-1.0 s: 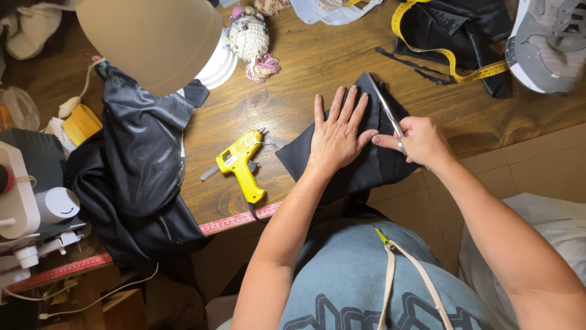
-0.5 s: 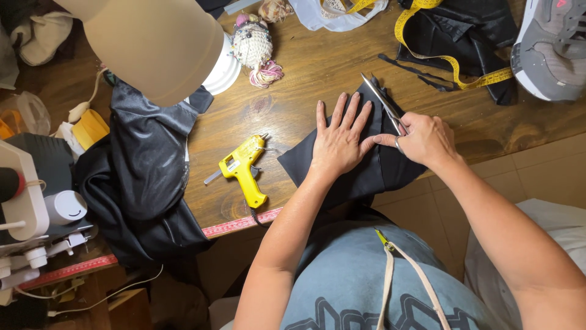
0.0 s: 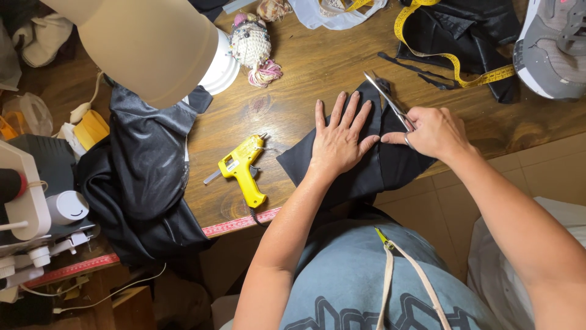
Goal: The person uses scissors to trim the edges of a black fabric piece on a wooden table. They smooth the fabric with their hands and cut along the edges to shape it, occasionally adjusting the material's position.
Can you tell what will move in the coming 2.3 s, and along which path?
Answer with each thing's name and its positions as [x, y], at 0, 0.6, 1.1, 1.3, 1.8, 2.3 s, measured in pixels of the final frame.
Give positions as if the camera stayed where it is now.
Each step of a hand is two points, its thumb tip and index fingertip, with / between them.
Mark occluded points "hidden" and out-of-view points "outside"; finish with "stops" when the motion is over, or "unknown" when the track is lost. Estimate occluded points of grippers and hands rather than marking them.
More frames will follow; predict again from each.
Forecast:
metal scissors: [396, 110] [438, 101] outside outside outside outside
large black fabric piece: [342, 172] [342, 158] [334, 125] stops
small black fabric offcut: [401, 158] [401, 158] [435, 122] [436, 110] [486, 131] [543, 111]
thin black fabric strip: [418, 72] [418, 72] [418, 72] [466, 67] hidden hidden
left hand: [379, 137]/[369, 103] [360, 109]/[341, 79] [431, 132]/[431, 68] [431, 108]/[438, 92] [477, 125]/[496, 116] [539, 119]/[534, 94]
right hand: [385, 137]/[412, 132] [426, 136]/[457, 132] [564, 170]/[582, 161] [579, 171]/outside outside [535, 117]/[546, 91]

